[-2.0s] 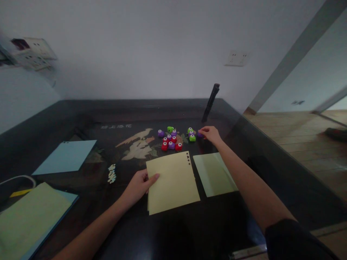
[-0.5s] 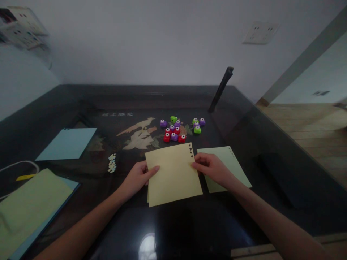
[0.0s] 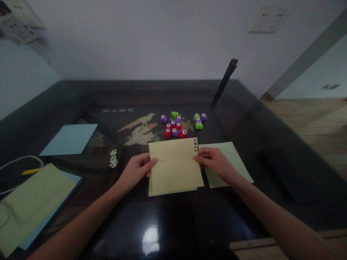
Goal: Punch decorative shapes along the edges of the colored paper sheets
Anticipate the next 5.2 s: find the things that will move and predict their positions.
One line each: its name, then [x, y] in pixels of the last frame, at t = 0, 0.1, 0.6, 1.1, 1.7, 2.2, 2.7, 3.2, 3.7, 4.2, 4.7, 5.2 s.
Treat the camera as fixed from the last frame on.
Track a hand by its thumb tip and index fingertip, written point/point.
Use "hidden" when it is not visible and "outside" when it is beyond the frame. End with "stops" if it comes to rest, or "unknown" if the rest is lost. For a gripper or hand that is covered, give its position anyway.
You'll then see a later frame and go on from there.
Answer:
yellow paper sheet: [175, 165] [175, 164] [195, 170] [230, 160] [225, 163] stops
left hand: [160, 160]/[159, 164] [159, 160]/[159, 164] [168, 151]/[168, 145] [207, 139]/[208, 137] [203, 147]/[205, 141] [202, 147]/[203, 144] [201, 148]/[201, 144] [200, 147]/[202, 146] [201, 148]/[203, 146] [201, 148]/[203, 146] [201, 148]/[204, 146] [186, 137]/[188, 138]
right hand: [193, 158]/[196, 161] [193, 158]/[196, 161] [210, 160]/[214, 161] [244, 152]/[242, 146] [238, 157]/[236, 149] [239, 157]/[236, 151] [239, 155]/[236, 148] [238, 155]/[235, 148] [238, 154]/[235, 149] [238, 154]/[236, 150] [238, 154]/[234, 150] [240, 152]/[238, 148]

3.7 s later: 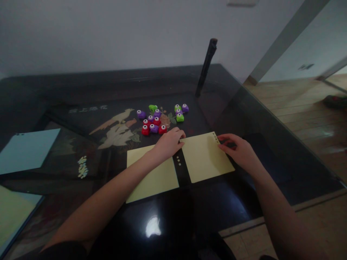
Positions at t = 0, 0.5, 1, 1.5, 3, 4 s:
yellow paper sheet: [152, 172] [152, 172] [152, 172] [152, 172] [151, 170] [145, 172]
left hand: [182, 142]/[185, 140] [183, 142]/[185, 140] [183, 142]/[186, 140] [161, 133]/[165, 134] [138, 167]/[136, 149] [132, 162]/[138, 158]
right hand: [219, 144]/[217, 139] [220, 144]/[218, 140] [219, 144]/[216, 140] [221, 142]/[220, 138] [169, 150]/[166, 144] [168, 143]/[167, 139]

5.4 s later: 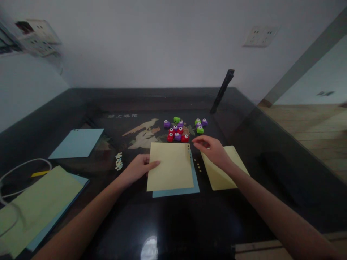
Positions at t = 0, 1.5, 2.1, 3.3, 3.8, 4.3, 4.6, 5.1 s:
yellow paper sheet: [170, 166] [171, 165] [174, 170] [176, 174] stops
purple craft punch: [178, 136] [211, 155] [208, 155] [204, 158] stops
left hand: [162, 162]/[163, 165] [163, 160]/[161, 164] [165, 164]/[163, 168] [168, 168]/[167, 171] stops
right hand: [195, 143]/[193, 143] [204, 163]/[204, 152] [206, 158]/[202, 152] [201, 164]/[199, 158] stops

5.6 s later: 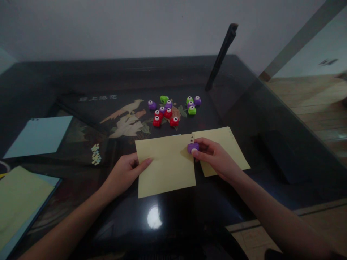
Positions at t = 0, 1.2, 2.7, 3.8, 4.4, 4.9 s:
yellow paper sheet: [165, 164] [166, 165] [167, 165] [167, 163] [164, 159] [158, 155]
purple craft punch: [193, 148] [193, 148] [194, 148] [194, 148] [196, 144] [199, 142]
left hand: [153, 160]/[154, 164] [153, 160]/[153, 165] [154, 161]/[156, 164] [156, 161]/[158, 162] [153, 158]/[155, 157] [147, 154]/[149, 153]
right hand: [190, 153]/[191, 145] [190, 153]/[191, 146] [191, 150]/[191, 146] [190, 151]/[190, 145] [195, 144]/[192, 141] [202, 136]/[196, 142]

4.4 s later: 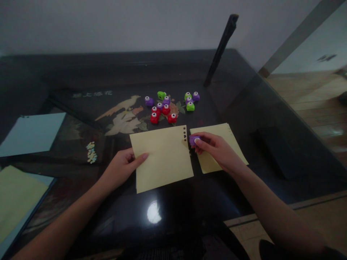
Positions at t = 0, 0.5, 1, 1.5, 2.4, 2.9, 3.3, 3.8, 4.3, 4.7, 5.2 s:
yellow paper sheet: [162, 157] [155, 153] [153, 152] [155, 154] [156, 157] [157, 155] [157, 155] [156, 153] [157, 153] [158, 154] [163, 155]
purple craft punch: [195, 141] [198, 139] [200, 138] [205, 117] [198, 100] stops
left hand: [150, 155]/[153, 155] [144, 151]/[146, 151] [142, 150]/[142, 152] [143, 150]/[145, 152] [144, 152]/[146, 153] [144, 151]/[147, 151] [143, 151]/[146, 150] [142, 150]/[146, 151] [143, 151]/[145, 151] [144, 152]/[147, 151] [141, 147]/[144, 154]
right hand: [193, 141]/[190, 137] [200, 133]/[194, 139] [203, 130]/[195, 138] [208, 115]/[205, 112] [196, 99]/[200, 99] [199, 102]/[200, 98] [197, 103]/[199, 100] [197, 103]/[197, 96] [198, 100]/[197, 95] [183, 139]/[184, 142] [187, 141]/[190, 145]

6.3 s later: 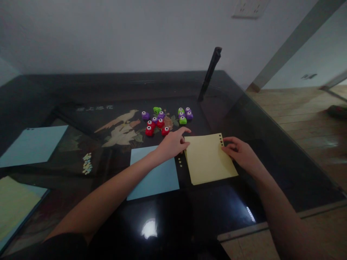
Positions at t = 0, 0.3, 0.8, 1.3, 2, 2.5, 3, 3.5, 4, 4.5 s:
left hand: [189, 144]/[193, 134] [187, 147]/[189, 139] [186, 143]/[186, 140] [184, 151]/[189, 141] [168, 150]/[172, 148] [168, 166]/[174, 153] [167, 165]/[179, 154] [152, 166]/[159, 159] [143, 194]/[140, 202] [145, 199]/[141, 206]
right hand: [222, 148]/[221, 143] [221, 148]/[220, 142] [224, 148]/[224, 143] [223, 146]/[222, 140] [224, 145]/[222, 141] [223, 145]/[221, 142] [224, 145]/[221, 142] [221, 144]/[219, 142] [167, 185]/[173, 192] [173, 192]/[183, 199]

